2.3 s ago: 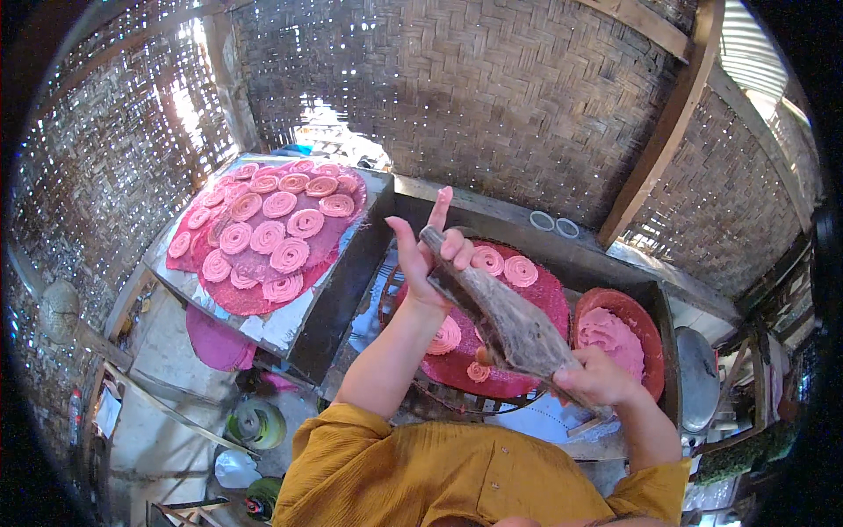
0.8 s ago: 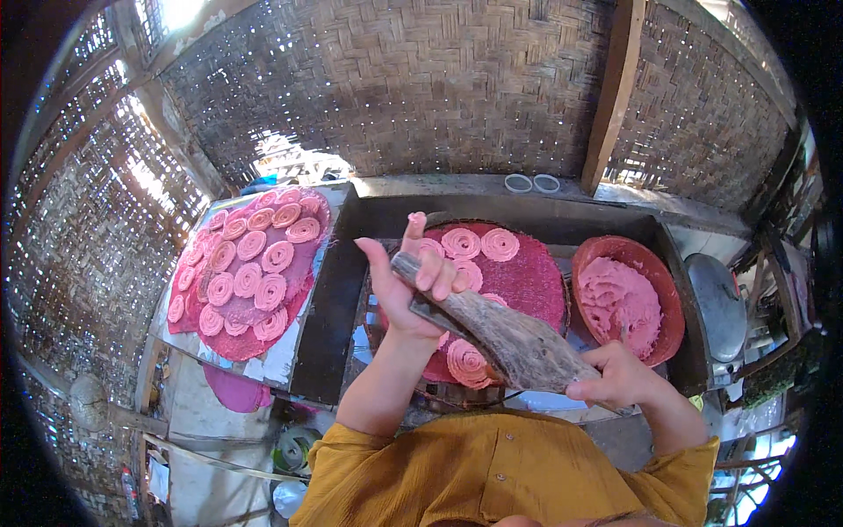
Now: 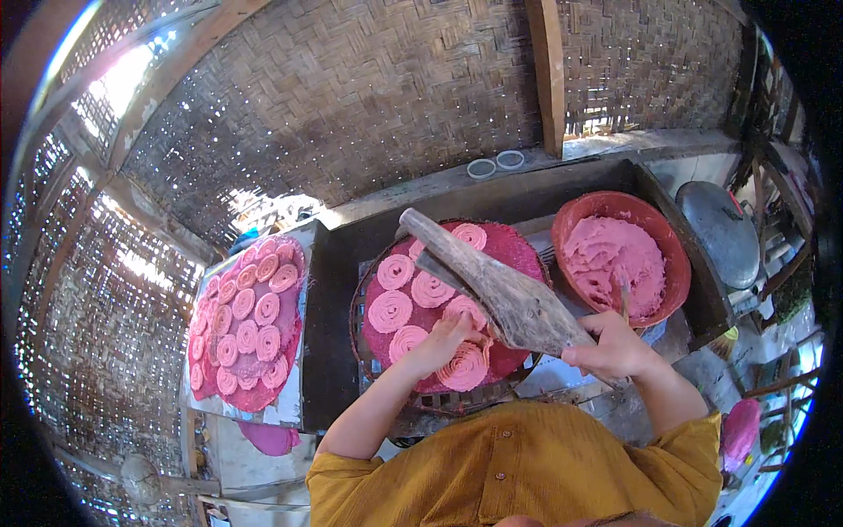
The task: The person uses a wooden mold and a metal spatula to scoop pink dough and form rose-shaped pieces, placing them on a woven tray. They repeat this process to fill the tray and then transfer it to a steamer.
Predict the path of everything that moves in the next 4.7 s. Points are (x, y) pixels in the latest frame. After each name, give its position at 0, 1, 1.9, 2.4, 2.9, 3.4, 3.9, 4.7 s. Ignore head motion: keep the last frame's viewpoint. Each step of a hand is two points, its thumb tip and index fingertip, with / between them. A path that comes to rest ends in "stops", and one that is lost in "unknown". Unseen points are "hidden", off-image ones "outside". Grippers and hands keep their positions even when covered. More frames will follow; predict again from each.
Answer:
wooden press handle with white plunger: (514, 300) (541, 285) (591, 207) (704, 289) (484, 293) (247, 398) (252, 389) (290, 390)
wooden press handle with brass barrel: (485, 316) (526, 312) (559, 232) (456, 327) (281, 336) (231, 454) (204, 367) (217, 407)
metal spatula: (623, 296) (623, 296) hidden hidden hidden (643, 299) (648, 275) (626, 302)
left hand: (470, 317)/(484, 331) (441, 324)/(440, 278) (538, 236)/(519, 229) (468, 359)/(456, 324) (286, 352)/(285, 308) (217, 439)/(209, 409) (210, 408)/(205, 382) (213, 416)/(205, 394)
right hand: (565, 359)/(564, 348) (595, 314)/(567, 343) (584, 227)/(584, 176) (692, 294)/(707, 195) (564, 325)/(580, 264) (643, 322)/(648, 297) (653, 280)/(655, 282) (621, 308)/(632, 308)

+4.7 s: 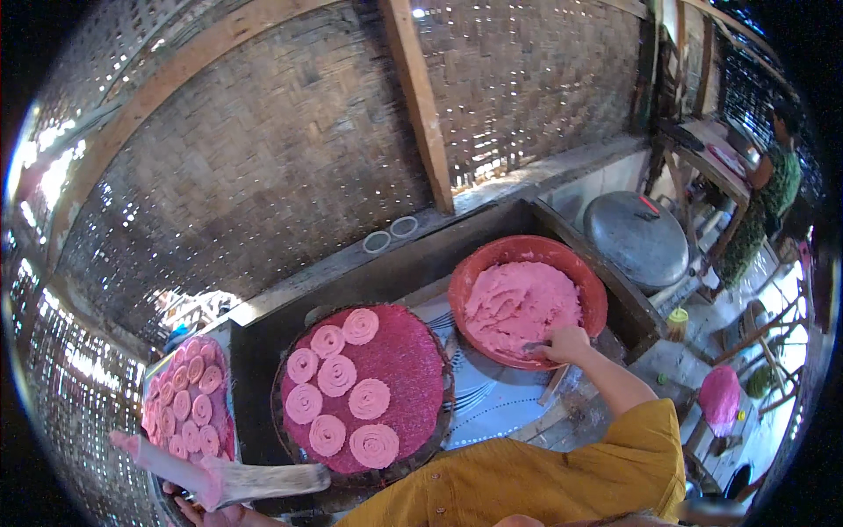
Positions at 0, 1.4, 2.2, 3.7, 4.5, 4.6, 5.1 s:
wooden press handle with white plunger: (234, 482) (311, 523) (302, 514) (287, 515) (288, 478) (290, 482) (303, 461)
wooden press handle with brass barrel: (178, 501) (293, 492) (289, 480) (276, 478) (254, 451) (249, 464) (251, 443)
metal spatula: (540, 347) (300, 493) (292, 465) (295, 438) (251, 409) (287, 409) (282, 425)
left hand: (177, 509)/(165, 490) (296, 493)/(281, 468) (289, 487)/(270, 466) (277, 485)/(262, 467) (226, 441)/(232, 420) (208, 441)/(219, 422) (219, 421)/(229, 406)
right hand: (540, 351)/(553, 346) (293, 519)/(278, 515) (300, 490)/(280, 492) (289, 465)/(300, 439) (277, 445)/(266, 423) (300, 441)/(291, 422) (291, 450)/(275, 444)

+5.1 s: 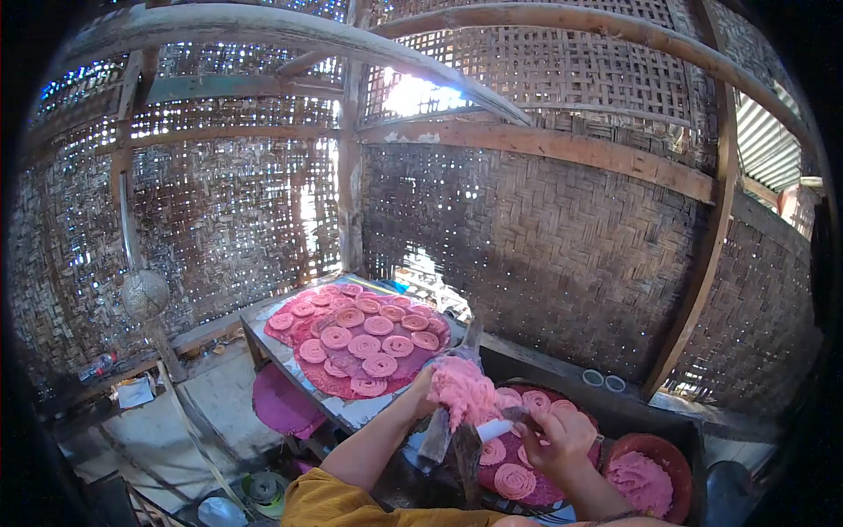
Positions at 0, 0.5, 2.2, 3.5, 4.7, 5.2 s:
wooden press handle with white plunger: (466, 445) (471, 454) (608, 420) (320, 413) (632, 436) (630, 412)
wooden press handle with brass barrel: (448, 402) (461, 411) (522, 435) (368, 436) (556, 444) (585, 445)
metal spatula: (511, 412) (527, 420) hidden (630, 495) hidden hidden
left hand: (448, 368)/(469, 370) (467, 380)/(480, 379) (522, 473)/(536, 436) (363, 386)/(379, 396) (546, 407)/(599, 336) (594, 395)/(616, 343)
right hand: (524, 427)/(537, 413) (537, 433)/(548, 423) (569, 488)/(622, 418) (573, 519)/(583, 504) (604, 497)/(555, 479) (619, 489)/(589, 485)

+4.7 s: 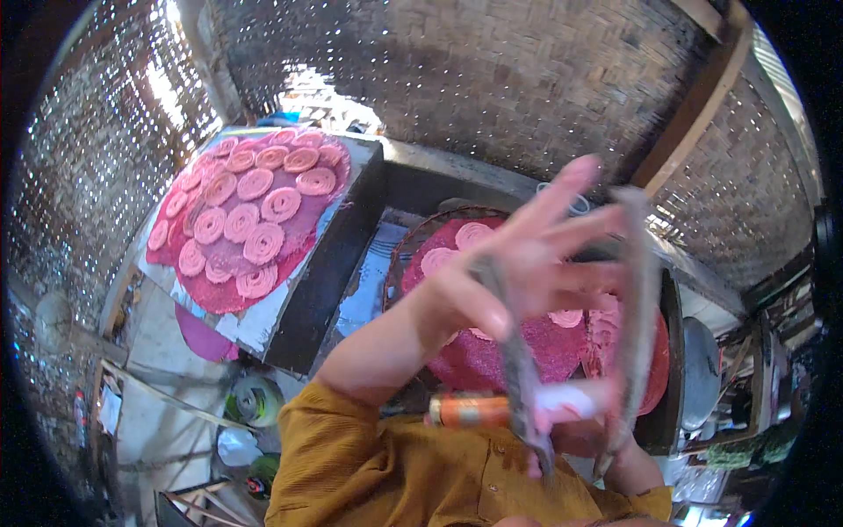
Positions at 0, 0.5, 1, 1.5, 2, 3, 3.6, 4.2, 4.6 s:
wooden press handle with white plunger: (632, 349) (631, 310) (569, 318) (583, 325) (580, 325) (594, 354) (684, 371) (703, 386) (618, 354)
wooden press handle with brass barrel: (523, 389) (563, 351) (525, 342) (538, 338) (533, 330) (554, 350) (650, 355) (659, 377) (562, 378)
left hand: (501, 369)/(593, 183) (578, 283)/(604, 183) (484, 228)/(519, 228) (459, 232)/(514, 230) (433, 222)/(496, 221) (516, 329)/(518, 348) (484, 381)/(482, 357) (654, 308)/(665, 266) (581, 273)/(604, 205)
right hand: (594, 455)/(524, 398) (610, 424)/(567, 386) (612, 414)/(574, 385) (623, 417)/(591, 390) (614, 420)/(585, 400) (605, 456)/(585, 403) (664, 437)/(647, 389) (671, 438)/(642, 383) (636, 418)/(571, 404)

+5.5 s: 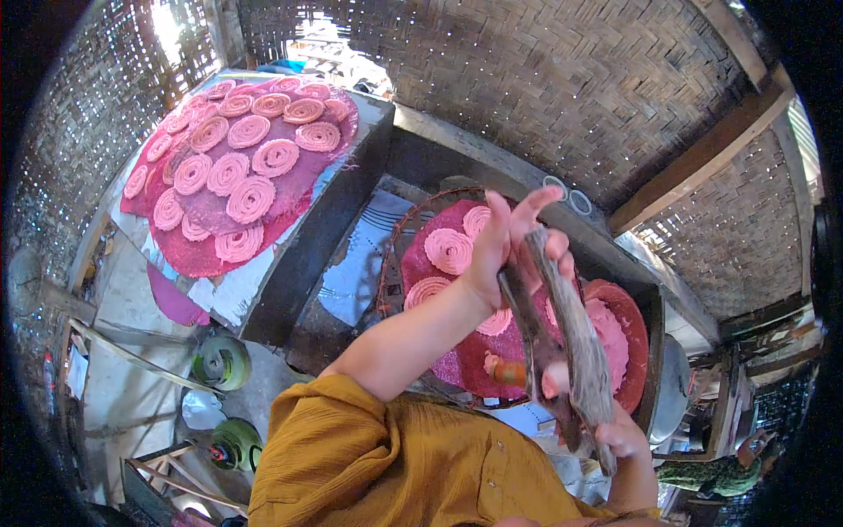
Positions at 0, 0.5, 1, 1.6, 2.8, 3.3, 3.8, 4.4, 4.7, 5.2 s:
wooden press handle with white plunger: (581, 353) (594, 371) (594, 388) (569, 384) (594, 369) (605, 376) (612, 353) (579, 318) (595, 319) (607, 339)
wooden press handle with brass barrel: (540, 362) (552, 372) (557, 385) (538, 398) (569, 372) (582, 377) (584, 363) (557, 332) (572, 330) (584, 349)
left hand: (484, 196)/(558, 189) (492, 209)/(582, 209) (493, 221)/(586, 225) (438, 192)/(563, 194) (532, 346)/(517, 357) (485, 373)/(506, 352) (573, 160)/(637, 192) (530, 187)/(567, 191) (557, 192)/(579, 176) (572, 202)/(600, 183)
right hand: (606, 433)/(571, 398) (608, 466)/(586, 428) (601, 484)/(591, 448) (574, 482)/(572, 439) (590, 457)/(586, 419) (596, 457)/(593, 421) (614, 422)/(578, 410) (591, 357)/(571, 372) (603, 367)/(588, 378) (614, 394)/(602, 403)

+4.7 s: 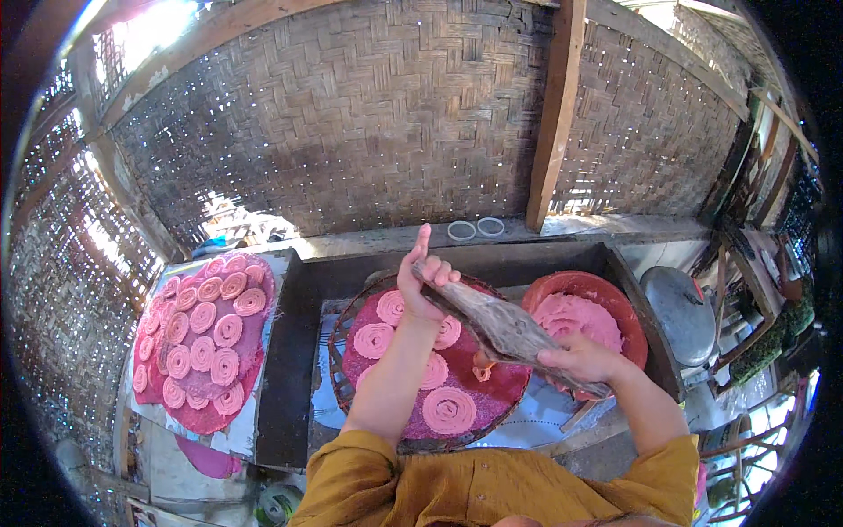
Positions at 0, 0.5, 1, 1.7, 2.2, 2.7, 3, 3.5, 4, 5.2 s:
wooden press handle with white plunger: (507, 328) (510, 342) (500, 333) (503, 324) (470, 324) (468, 333) (495, 326) (531, 326) (547, 328) (515, 422)
wooden press handle with brass barrel: (491, 349) (492, 362) (484, 351) (487, 339) (453, 341) (448, 347) (473, 339) (508, 336) (524, 337) (528, 412)
left hand: (416, 254)/(426, 229) (414, 261)/(423, 233) (391, 243)/(406, 214) (394, 226)/(417, 210) (392, 264)/(422, 257) (418, 338)/(430, 345) (441, 362)/(447, 369) (464, 386)/(461, 378) (481, 420)/(469, 377) (343, 340)/(330, 322)
right hand: (540, 361)/(544, 374) (554, 379)/(563, 389) (548, 376)/(556, 378) (536, 370)/(545, 360) (506, 369)/(507, 362) (501, 378)/(498, 369) (526, 377)/(517, 370) (555, 380)/(542, 375) (568, 380)/(553, 377) (524, 445)/(538, 433)

